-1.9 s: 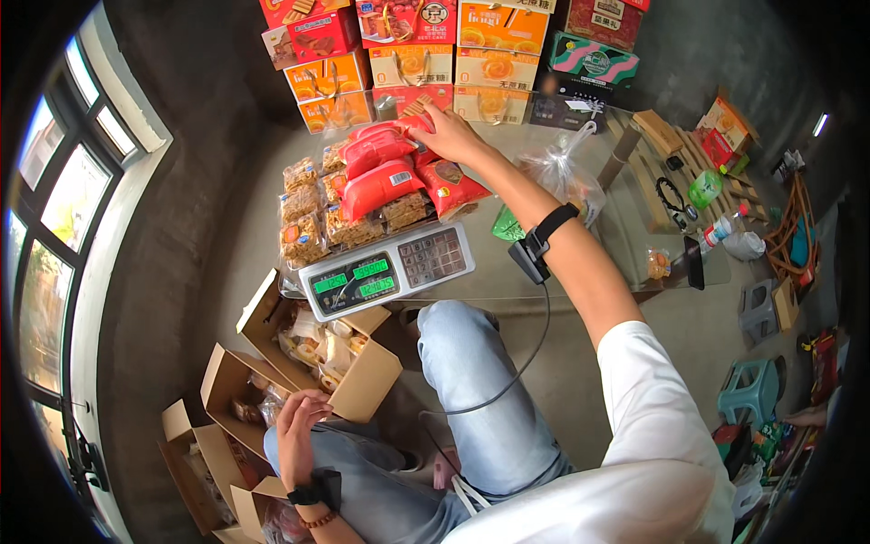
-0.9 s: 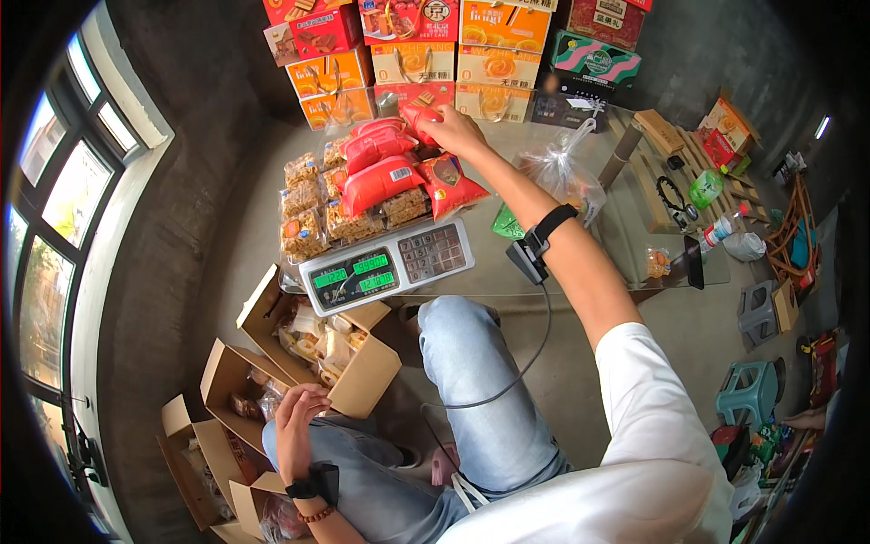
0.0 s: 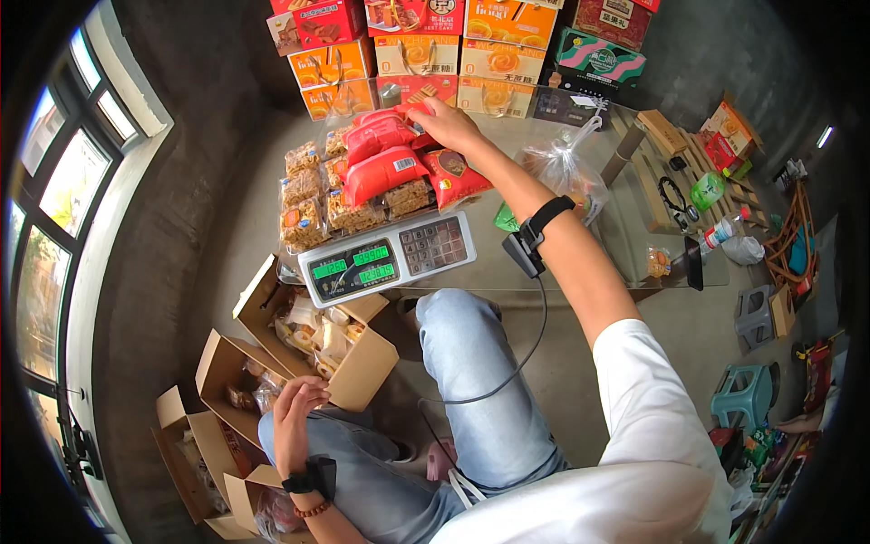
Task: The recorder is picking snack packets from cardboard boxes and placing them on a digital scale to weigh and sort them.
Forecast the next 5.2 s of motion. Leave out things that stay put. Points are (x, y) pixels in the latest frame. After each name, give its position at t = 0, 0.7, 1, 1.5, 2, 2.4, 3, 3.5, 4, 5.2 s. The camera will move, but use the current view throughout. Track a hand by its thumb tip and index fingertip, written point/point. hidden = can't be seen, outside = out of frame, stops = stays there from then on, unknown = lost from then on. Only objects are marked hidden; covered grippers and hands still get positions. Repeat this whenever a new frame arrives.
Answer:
red snack packet: (413, 118) (315, 148) (322, 166) stops
red snack packet: hidden hidden hidden (332, 496) (338, 505) (343, 511) (278, 530) (299, 527) (300, 523) (309, 521)
red snack packet: hidden hidden hidden (349, 492) (338, 502) (327, 512) (304, 532) (309, 488) (306, 485) (305, 480)
left hand: (302, 386)/(317, 383) (307, 389)/(321, 384) (251, 455)/(266, 443) (341, 501)/(332, 500) (357, 486)/(344, 486) (353, 482)/(338, 481) (287, 532)/(274, 520) (279, 524)/(284, 478) (274, 523)/(285, 473) (286, 526)/(290, 480)
right hand: (412, 114)/(428, 102) (304, 140)/(316, 118) (309, 154)/(329, 128) (249, 380)/(231, 368) (276, 374)/(267, 369) (266, 388)/(258, 384) (449, 332)/(453, 349) (441, 380)/(442, 374) (452, 388)/(443, 375) (457, 382)/(453, 381)

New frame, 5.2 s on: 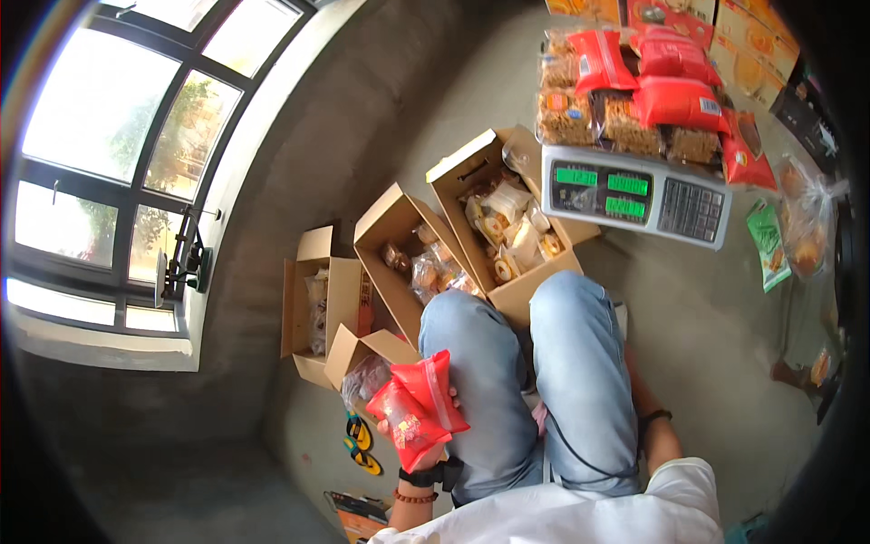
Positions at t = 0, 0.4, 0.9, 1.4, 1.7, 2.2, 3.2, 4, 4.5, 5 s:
red snack packet: (406, 424) (407, 423) (383, 416) (383, 408) (386, 409) (385, 414) (505, 42) (548, 49) stops
red snack packet: (434, 388) (434, 387) (419, 394) (419, 389) (421, 391) (420, 391) (459, 333) (467, 364) (531, 129) (571, 87)
left hand: (380, 422)/(414, 375) (386, 417)/(416, 371) (375, 405)/(405, 361) (372, 400)/(405, 358) (375, 404)/(404, 358) (359, 413)/(395, 363) (462, 336)/(455, 283) (437, 332)/(482, 301) (454, 326)/(521, 316) (466, 332)/(518, 340)
right hand: (610, 344)/(606, 339) (607, 348)/(605, 339) (595, 349)/(595, 332) (591, 346)/(590, 334) (595, 340)/(593, 329) (626, 313)/(616, 306) (514, 66)/(516, 24) (498, 374)/(434, 357) (555, 150)/(552, 99) (592, 106)/(593, 69)

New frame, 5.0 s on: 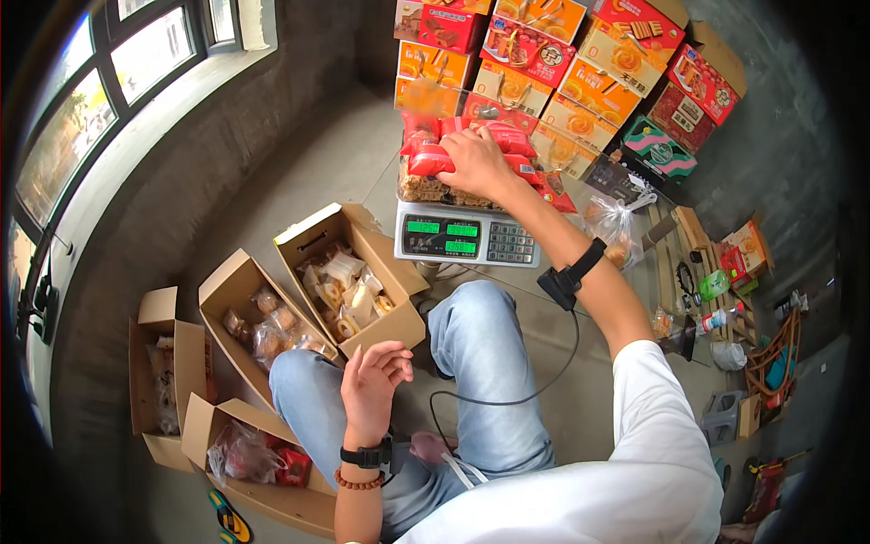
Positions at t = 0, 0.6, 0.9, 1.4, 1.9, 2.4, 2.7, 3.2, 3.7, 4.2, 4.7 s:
red snack packet: hidden hidden hidden hidden hidden hidden hidden (300, 461) (304, 467) (299, 471) (217, 369)
left hand: (355, 348)/(402, 347) (359, 351)/(399, 354) (362, 353)/(398, 355) (367, 354)/(400, 358) (355, 360)/(387, 361) (350, 357)/(381, 359) (268, 429)/(294, 430) (305, 475)/(289, 471) (307, 468)/(283, 459) (314, 475)/(284, 464) (235, 387)/(230, 365)
right hand: (441, 175)/(446, 149) (441, 178)/(444, 154) (440, 173)/(445, 150) (405, 135)/(407, 110) (402, 137)/(408, 133) (338, 148)/(333, 125) (286, 261)/(266, 255) (337, 290)/(321, 296) (362, 303)/(355, 309) (310, 338)/(301, 337) (295, 415)/(249, 370)

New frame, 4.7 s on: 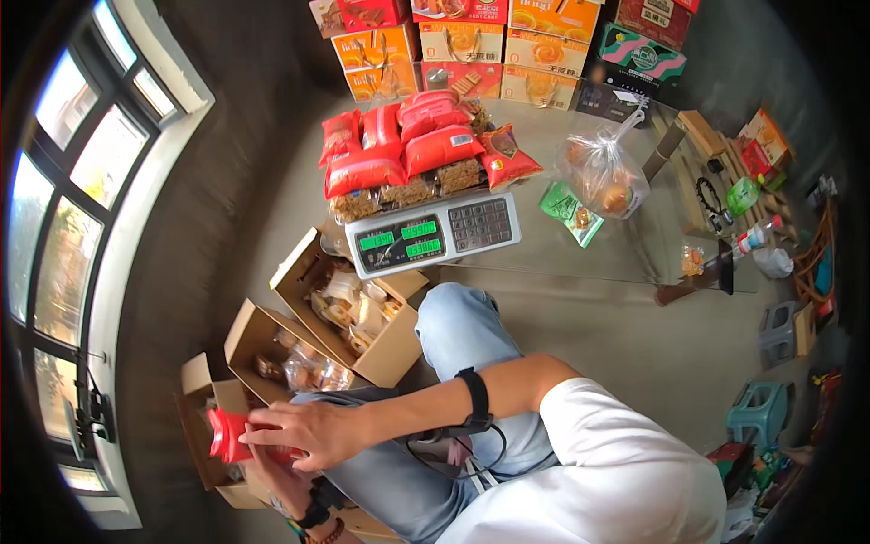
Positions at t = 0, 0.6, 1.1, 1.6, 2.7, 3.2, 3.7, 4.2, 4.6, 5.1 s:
red snack packet: (228, 435) (321, 163) (361, 121) (350, 128) stops
red snack packet: (275, 446) (320, 360) (322, 366) (312, 371) (300, 339) (343, 339) (392, 110) (392, 120) stops
left hand: (250, 444)/(246, 424) (309, 356)/(314, 346) (320, 359)/(323, 345) (306, 364)/(311, 350) (300, 375)/(310, 351) (304, 368)/(346, 326) (292, 370)/(350, 340) (276, 381)/(318, 357) (270, 473)/(287, 460) (336, 470)/(341, 468)
right hand: (299, 460)/(244, 435) (332, 192)/(327, 131) (343, 112)/(355, 89) (230, 156)/(250, 156) (320, 467)/(287, 444) (380, 363)/(309, 309) (411, 132)/(378, 84) (329, 458)/(326, 442) outside outside

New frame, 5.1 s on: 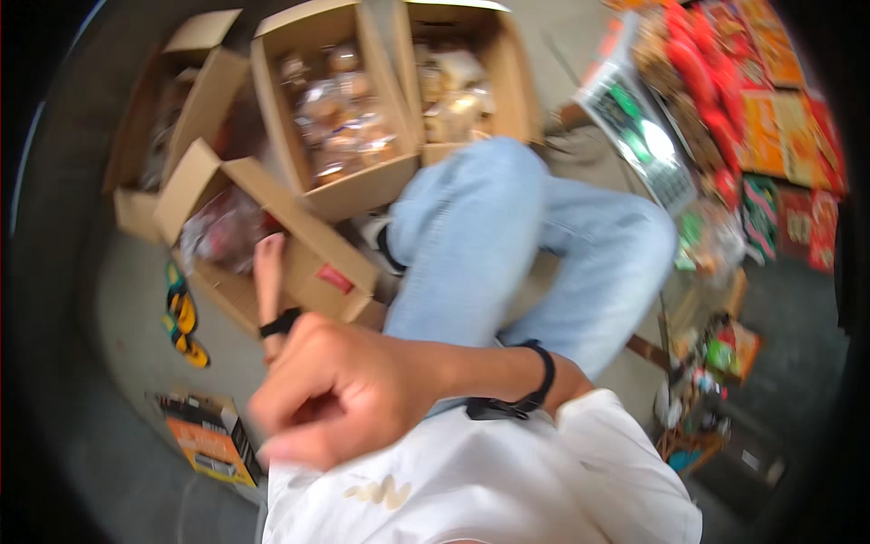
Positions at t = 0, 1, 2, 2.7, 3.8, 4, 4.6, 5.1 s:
red snack packet: (334, 279) (334, 279) (327, 274) hidden (730, 313) (766, 269) (748, 94) (713, 61)
red snack packet: hidden hidden (311, 259) (306, 258) (631, 218) (571, 157) (603, 149) (615, 148)
left hand: (275, 237)/(279, 237) (288, 254)/(287, 250) (320, 252)/(322, 252) (315, 268)/(303, 261) (572, 221)/(555, 156) (523, 141)/(509, 133) (542, 121)/(535, 124) (543, 187)/(523, 131)
right hand: (284, 453)/(325, 430) (302, 363)/(316, 351) (327, 330)/(333, 323) (308, 314)/(305, 310) (667, 275)/(635, 211) (745, 256)/(732, 221) (738, 91)/(738, 73) (706, 51)/(698, 43)

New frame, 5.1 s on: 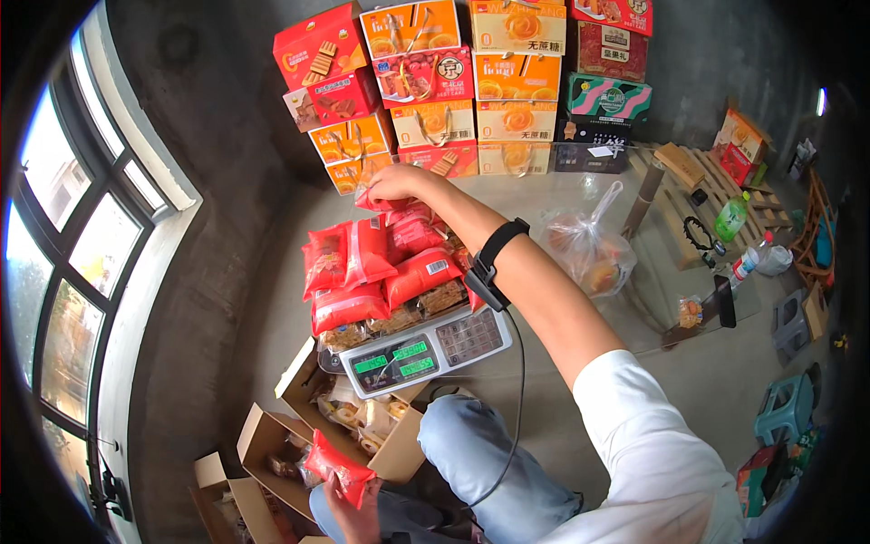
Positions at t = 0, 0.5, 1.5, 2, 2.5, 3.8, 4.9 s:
red snack packet: (381, 199) (382, 209) (400, 198) (395, 227) (393, 240) hidden hidden
red snack packet: (340, 468) (340, 466) (345, 468) (350, 472) (360, 479) (321, 251) (321, 251)
left hand: (377, 483)/(335, 476) (377, 481)/(338, 471) (340, 475)/(353, 465) (346, 474)/(361, 460) (374, 471)/(384, 461) (353, 491)/(370, 475) (359, 492)/(342, 469)
right hand: (371, 204)/(371, 196) (361, 209)/(371, 200) (395, 208)/(416, 177) (393, 224)/(406, 199) (409, 476)/(328, 482) (255, 336)/(225, 262) (315, 534)/(294, 523)

